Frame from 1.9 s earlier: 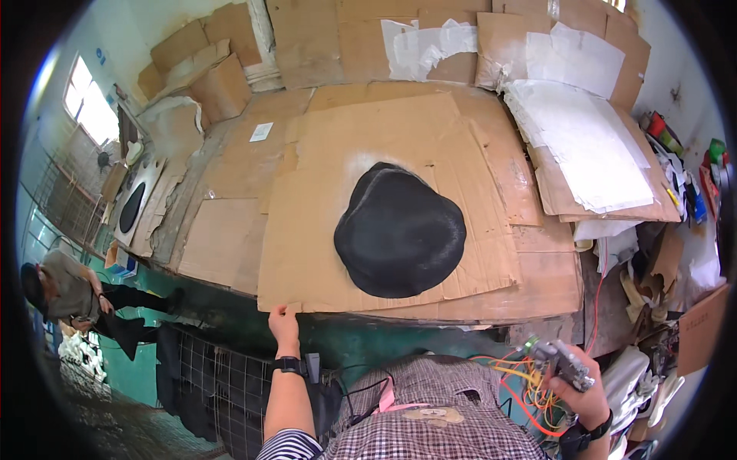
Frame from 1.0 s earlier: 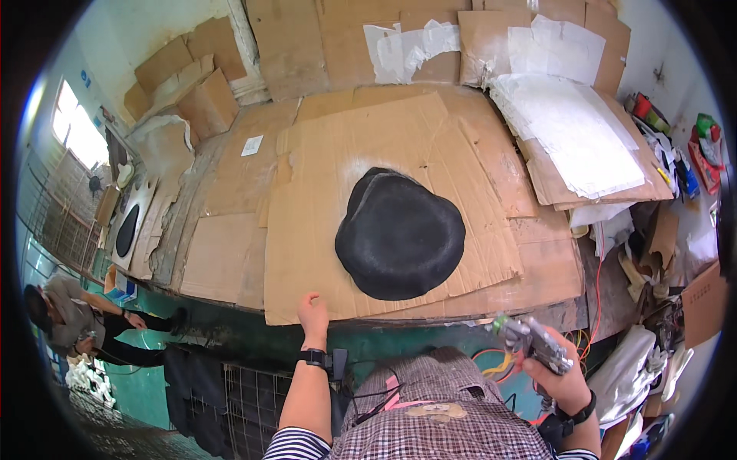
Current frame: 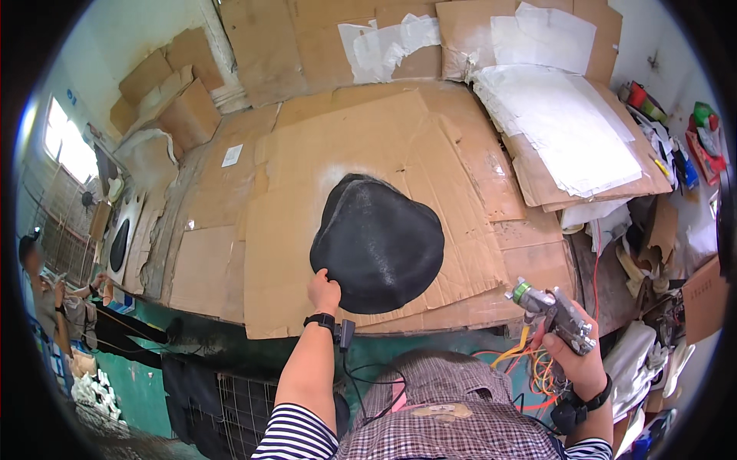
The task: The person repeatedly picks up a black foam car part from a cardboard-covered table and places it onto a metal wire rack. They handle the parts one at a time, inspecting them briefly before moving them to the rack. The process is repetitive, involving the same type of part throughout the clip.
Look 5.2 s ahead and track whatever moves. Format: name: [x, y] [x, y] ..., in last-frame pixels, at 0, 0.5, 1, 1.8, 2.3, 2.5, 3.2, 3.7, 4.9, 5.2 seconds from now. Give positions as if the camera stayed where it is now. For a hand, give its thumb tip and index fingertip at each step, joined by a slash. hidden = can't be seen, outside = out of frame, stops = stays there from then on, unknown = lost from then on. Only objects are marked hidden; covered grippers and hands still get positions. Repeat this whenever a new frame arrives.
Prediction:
metal spray gun: [556, 314] [564, 355] [575, 360] [559, 351] [571, 364] [529, 381] [553, 378] [543, 333] [569, 358] [559, 343]
black saddle-shaped foam piece: [379, 247] [382, 245] [381, 246] [318, 199] [228, 301] [219, 307] [221, 309] [231, 308] [250, 316] [252, 318]
left hand: [330, 281]/[325, 271] [333, 276]/[333, 277] [335, 275]/[333, 272] [258, 175]/[265, 165] [183, 289]/[180, 275] [184, 302]/[180, 288] [191, 301]/[185, 288] [195, 310]/[188, 286] [201, 314]/[192, 301] [203, 323]/[189, 310]
right hand: [541, 343]/[547, 302] [553, 378]/[555, 340] [563, 382]/[566, 349] [544, 376]/[549, 337] [555, 384]/[563, 349] [515, 403]/[518, 362] [531, 398]/[541, 360] [522, 354]/[532, 321] [560, 378]/[561, 340] [553, 369]/[551, 327]

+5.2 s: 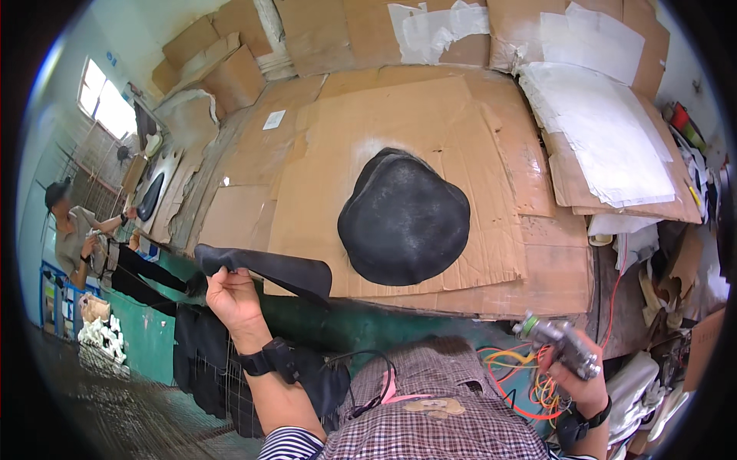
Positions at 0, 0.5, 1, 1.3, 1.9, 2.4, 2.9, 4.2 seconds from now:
metal spray gun: [562, 344] [550, 329] [378, 345] [327, 358] [313, 369] [463, 353] [495, 325] [469, 228]
black saddle-shaped foam piece: [268, 267] [254, 297] [257, 380] [262, 393] [302, 376] stops
black saddle-shaped foam piece: [405, 220] [405, 220] [405, 220] [405, 220] [405, 220] [405, 220] [396, 218] [259, 346]
left hand: [221, 269]/[210, 256] [215, 315]/[203, 300] [229, 389]/[217, 384] [223, 407]/[219, 410] [273, 384]/[271, 385] [355, 252]/[353, 250] [342, 238]/[342, 237] [222, 366]/[220, 352]
right hand: [550, 369]/[557, 327] [540, 352]/[540, 316] [391, 369]/[389, 354] [338, 381]/[339, 361] [323, 387]/[318, 362] [460, 377]/[465, 345] [491, 348]/[491, 322] [336, 279]/[321, 294]

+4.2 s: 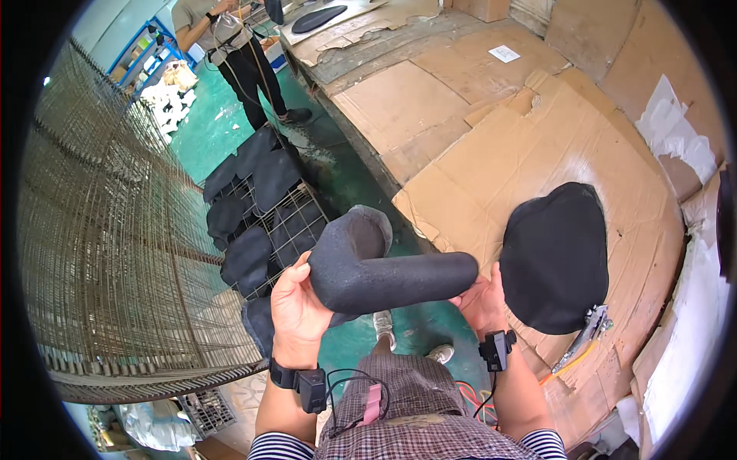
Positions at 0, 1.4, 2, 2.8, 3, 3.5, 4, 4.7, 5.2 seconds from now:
black saddle-shaped foam piece: [359, 264] [250, 225] [276, 202] [299, 222] [299, 222] [299, 222] [296, 227] [301, 229] [296, 225]
black saddle-shaped foam piece: [426, 278] [420, 274] [411, 287] [407, 246] [527, 134] [473, 127] stops
left hand: [306, 267]/[317, 248] [227, 231]/[233, 222] [261, 233]/[262, 228] [323, 252]/[326, 255] [309, 249]/[310, 251] [288, 234]/[288, 235] [284, 237]/[282, 237] [281, 248]/[283, 248] [275, 234]/[270, 222]
right hand: [483, 263]/[458, 262] [436, 282]/[440, 282] [432, 295]/[436, 298] [424, 232]/[427, 224] [543, 160]/[546, 162] [325, 220]/[328, 220] [317, 217]/[319, 215] [330, 204]/[331, 205] [326, 212]/[324, 210]

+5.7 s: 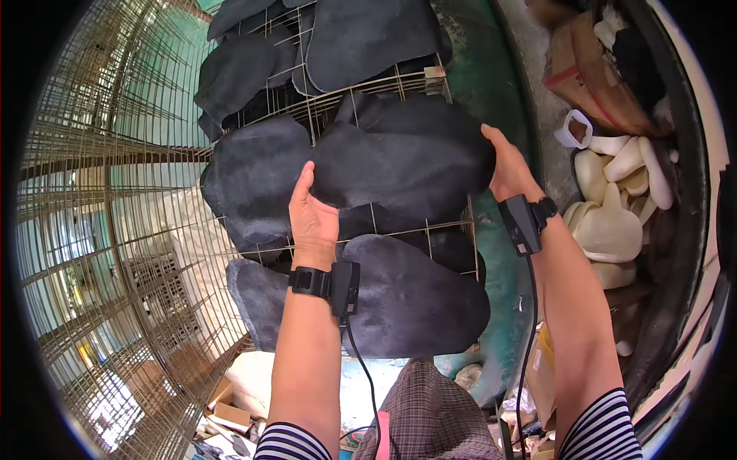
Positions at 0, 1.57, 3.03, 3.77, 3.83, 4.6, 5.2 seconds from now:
black saddle-shaped foam piece: hidden hidden [694, 307] hidden hidden [628, 448] [631, 430]
metal wire grid shelf: hidden hidden [253, 200] [357, 144] stops
left hand: [305, 170]/[314, 160] [215, 402]/[207, 394] [170, 435]/[184, 432] unknown
right hand: [480, 135]/[470, 133] [660, 350]/[671, 335] [682, 359]/[683, 358] unknown

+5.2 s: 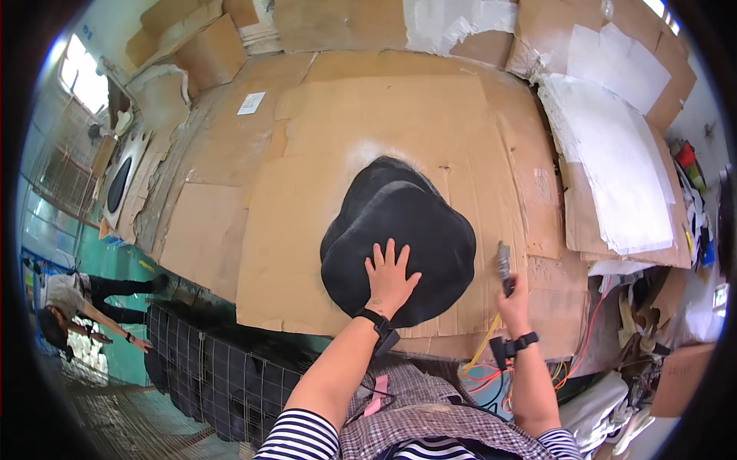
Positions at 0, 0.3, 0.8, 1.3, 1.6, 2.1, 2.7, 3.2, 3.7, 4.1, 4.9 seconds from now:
metal spray gun: [504, 264] [538, 260] [529, 264] [529, 264] [529, 264] [529, 264] [543, 273] [550, 404] [551, 450] outside [507, 457]
black saddle-shaped foam piece: [401, 253] [408, 253] [405, 254] [398, 245] [398, 237] stops
left hand: [416, 275]/[404, 247] [408, 259]/[392, 242] [351, 279]/[333, 276] [350, 258]/[334, 258] [343, 236]/[329, 240] [337, 268]/[321, 260] [407, 293]/[398, 270] [279, 300]/[281, 309] [243, 320]/[244, 320] [250, 315]/[249, 313] [277, 305]/[276, 302]
right hand: [500, 294]/[507, 278] [536, 289]/[545, 271] [461, 252]/[473, 242] [456, 236]/[470, 235] [453, 228]/[468, 233] [467, 238]/[479, 233] [534, 291]/[546, 263] [533, 422]/[551, 383] outside/[559, 420] outside/[511, 451] outside/[508, 434]

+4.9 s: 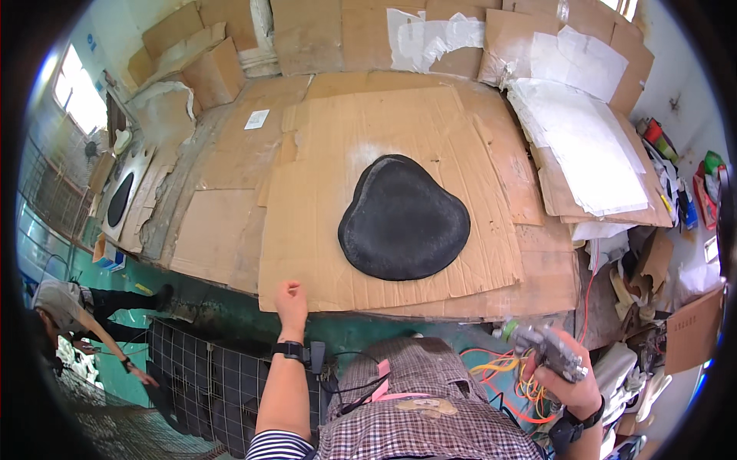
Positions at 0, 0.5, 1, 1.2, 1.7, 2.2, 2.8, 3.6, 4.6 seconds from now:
metal spray gun: [547, 348] [582, 310] [575, 339] [593, 336] [577, 347] [596, 335] [562, 333] [596, 344] [585, 360]
black saddle-shaped foam piece: [404, 219] [404, 219] [404, 219] [404, 219] [406, 220] [408, 219] [398, 209] [247, 259] [244, 274]
left hand: [300, 288]/[298, 285] [338, 264]/[338, 262] [346, 255]/[342, 246] [347, 252]/[343, 245] [350, 252]/[348, 248] [356, 242]/[356, 245] [382, 213]/[377, 201] [198, 240]/[201, 231] [200, 259]/[200, 250]
right hand: [535, 375]/[539, 332] [573, 335]/[575, 296] [567, 362]/[569, 324] [585, 355]/[588, 324] [571, 372]/[571, 339] [587, 358]/[591, 324] [552, 358]/[555, 322] [585, 360]/[589, 330] [571, 376]/[583, 343]

